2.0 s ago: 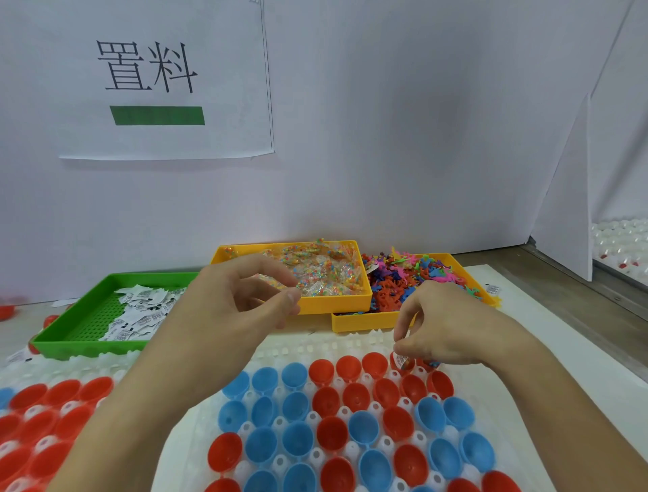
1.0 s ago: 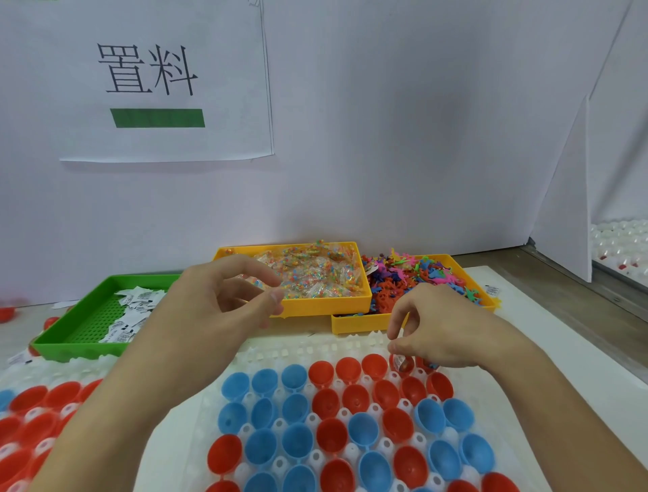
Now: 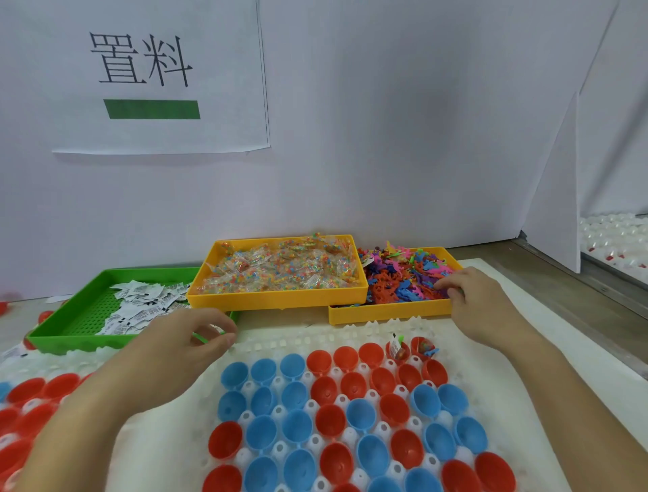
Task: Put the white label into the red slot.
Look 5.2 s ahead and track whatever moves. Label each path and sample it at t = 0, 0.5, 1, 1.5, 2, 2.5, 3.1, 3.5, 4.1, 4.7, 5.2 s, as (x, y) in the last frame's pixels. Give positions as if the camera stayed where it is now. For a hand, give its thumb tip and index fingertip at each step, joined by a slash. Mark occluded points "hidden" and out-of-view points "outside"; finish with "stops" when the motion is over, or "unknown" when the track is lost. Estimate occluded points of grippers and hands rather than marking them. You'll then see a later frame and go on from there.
purple toy: hidden hidden hidden (320, 274) (309, 279) (317, 285) (372, 322) (374, 336) (371, 340) (373, 351) (372, 353)
left hand: (235, 332)/(243, 335) (249, 347)/(253, 344) (245, 341)/(253, 341) (340, 287)/(340, 271) (299, 280)/(321, 273) (305, 287)/(318, 287) (309, 282)/(310, 271) (304, 286)/(305, 276) (300, 285)/(303, 279) (291, 289)/(293, 282) (205, 333)/(224, 330)
right hand: (451, 288)/(434, 287) (438, 287)/(437, 281) (453, 261)/(447, 267) (336, 265)/(322, 265) (322, 277)/(316, 283) (325, 277)/(318, 266) (363, 309)/(359, 315) (367, 326)/(362, 328) (365, 327)/(360, 330) (362, 336)/(357, 333) (442, 283)/(431, 288)

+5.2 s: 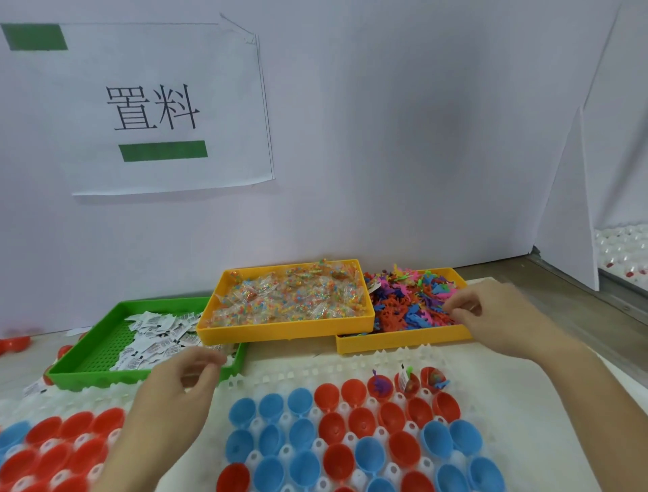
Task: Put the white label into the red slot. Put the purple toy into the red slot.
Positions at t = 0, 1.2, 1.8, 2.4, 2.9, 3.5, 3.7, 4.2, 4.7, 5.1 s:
clear bag of colored beads: hidden (333, 285) (385, 371) (384, 377) (384, 382) hidden hidden hidden (381, 383) (381, 383)
white paper label: hidden hidden hidden hidden hidden hidden hidden (211, 353) (329, 296) (380, 326)
left hand: (214, 367)/(232, 364) (195, 387)/(216, 373) (199, 386)/(218, 372) (200, 386)/(219, 374) (201, 386)/(220, 373) (197, 393)/(215, 370) (198, 388)/(212, 361) (197, 388)/(210, 361) (194, 389)/(212, 373) (194, 388)/(215, 372)
right hand: (452, 308)/(440, 313) (328, 287)/(335, 287) (371, 361)/(375, 370) (371, 379)/(373, 380) (375, 370)/(368, 369) (224, 344)/(209, 349) (224, 341)/(211, 347) (207, 347)/(201, 351) (320, 308)/(326, 300) (374, 338)/(377, 318)

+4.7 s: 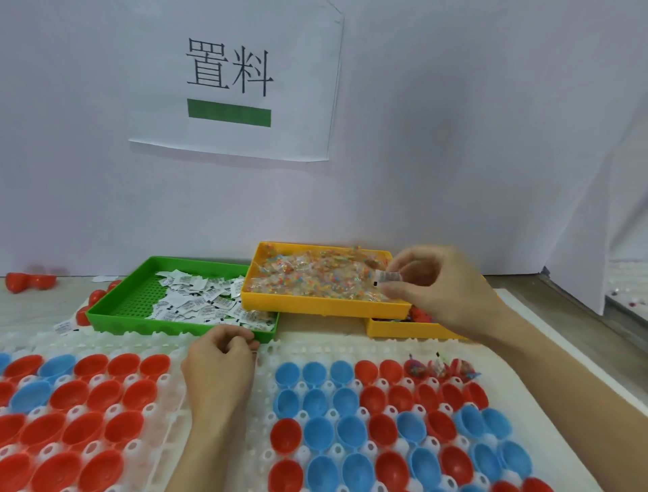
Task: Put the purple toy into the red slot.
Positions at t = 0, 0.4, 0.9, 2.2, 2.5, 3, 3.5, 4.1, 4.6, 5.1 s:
white paper label: (389, 278) (431, 314) (434, 335) (421, 364) (423, 365) (419, 369) (419, 371) (420, 373) (420, 375) (427, 371)
right hand: (376, 288)/(386, 281) (422, 324)/(427, 306) (429, 341)/(426, 322) (412, 360)/(412, 354) (412, 361)/(412, 351) (410, 374)/(409, 357) (405, 363)/(409, 356) (406, 363)/(405, 363) (402, 363)/(408, 364) (402, 350)/(400, 351)

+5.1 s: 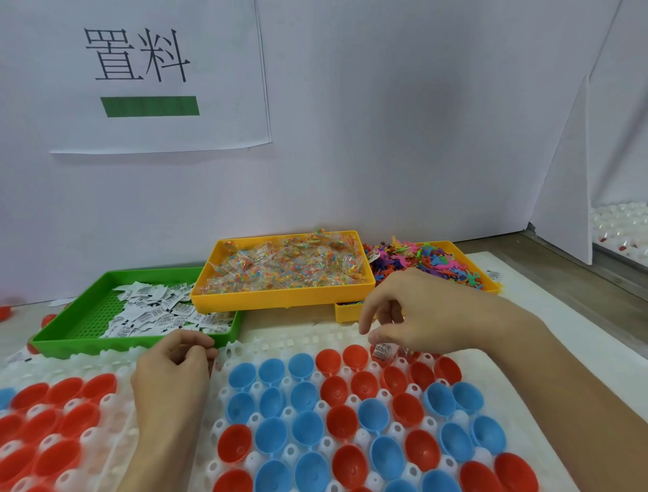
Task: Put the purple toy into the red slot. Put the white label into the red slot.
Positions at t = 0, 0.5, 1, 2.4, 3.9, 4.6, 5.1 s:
pinkish-orange toy: hidden hidden hidden hidden hidden (401, 230) (359, 248)
left hand: (196, 360)/(218, 343) (196, 358)/(217, 343) (196, 358)/(217, 344) (201, 347)/(223, 337) (211, 341)/(227, 341) (220, 320)/(233, 327) (379, 255)/(374, 245)
right hand: (361, 333)/(359, 334) (471, 285)/(442, 291) (456, 283)/(446, 268) (441, 253)/(448, 254) (423, 259)/(427, 262) (404, 227)/(397, 219) (360, 259)/(354, 241)

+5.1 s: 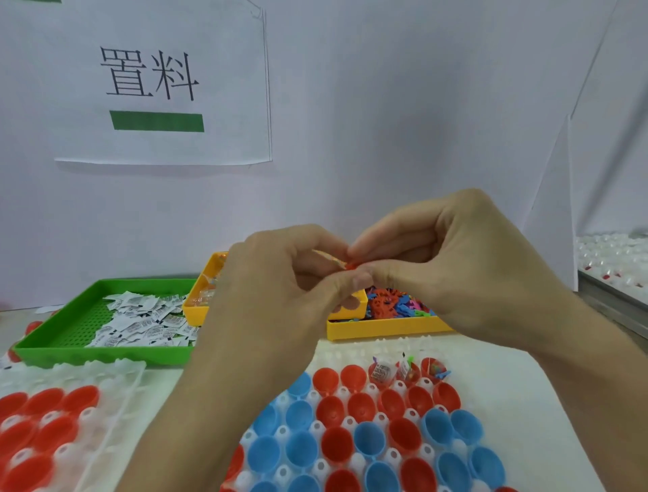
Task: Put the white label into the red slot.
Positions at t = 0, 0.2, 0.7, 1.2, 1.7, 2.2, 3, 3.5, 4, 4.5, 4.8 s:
pinkish-orange toy: (352, 265) (345, 288) (330, 333) (349, 361) (352, 372) (354, 379) stops
clear bag of colored beads: hidden hidden hidden hidden hidden hidden hidden (333, 285) (325, 254) (349, 324) (348, 346)
left hand: (371, 272)/(367, 262) (334, 288)/(340, 285) (338, 319)/(340, 323) (351, 355)/(353, 357) (357, 364)/(363, 360) (323, 311)/(333, 313) (336, 288)/(333, 292) (334, 290)/(335, 294) (324, 244)/(327, 244) (346, 319)/(354, 317) (357, 343)/(360, 344)
right hand: (353, 276)/(348, 258) (370, 268)/(354, 255) (482, 321)/(468, 325) (466, 314)/(450, 326) (464, 313)/(448, 325) (463, 312)/(447, 324) (462, 313)/(446, 325) (460, 311)/(447, 324) (457, 324)/(451, 347) (454, 319)/(445, 342) (454, 317)/(445, 340)

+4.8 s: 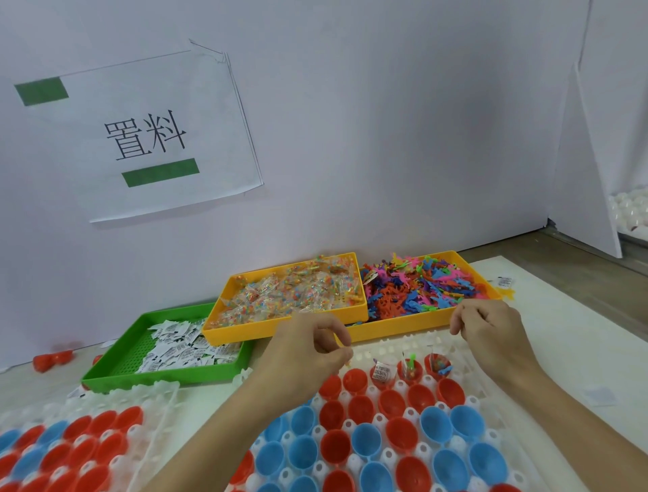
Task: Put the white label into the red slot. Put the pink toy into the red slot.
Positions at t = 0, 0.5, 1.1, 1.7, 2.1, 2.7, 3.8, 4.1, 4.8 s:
clear bag of colored beads: (345, 351) (354, 373) (357, 379) (356, 378) (356, 378) (356, 378) (356, 378) (356, 378) hidden
white paper label: hidden hidden hidden hidden hidden hidden (341, 357) (344, 361) (362, 374)
left hand: (353, 348)/(353, 349) (362, 366)/(362, 369) (365, 366)/(365, 368) (357, 357)/(360, 346) (192, 343)/(199, 345) (191, 353)/(186, 351) (356, 371)/(346, 369) (354, 369)/(349, 354) (369, 387)/(363, 358)

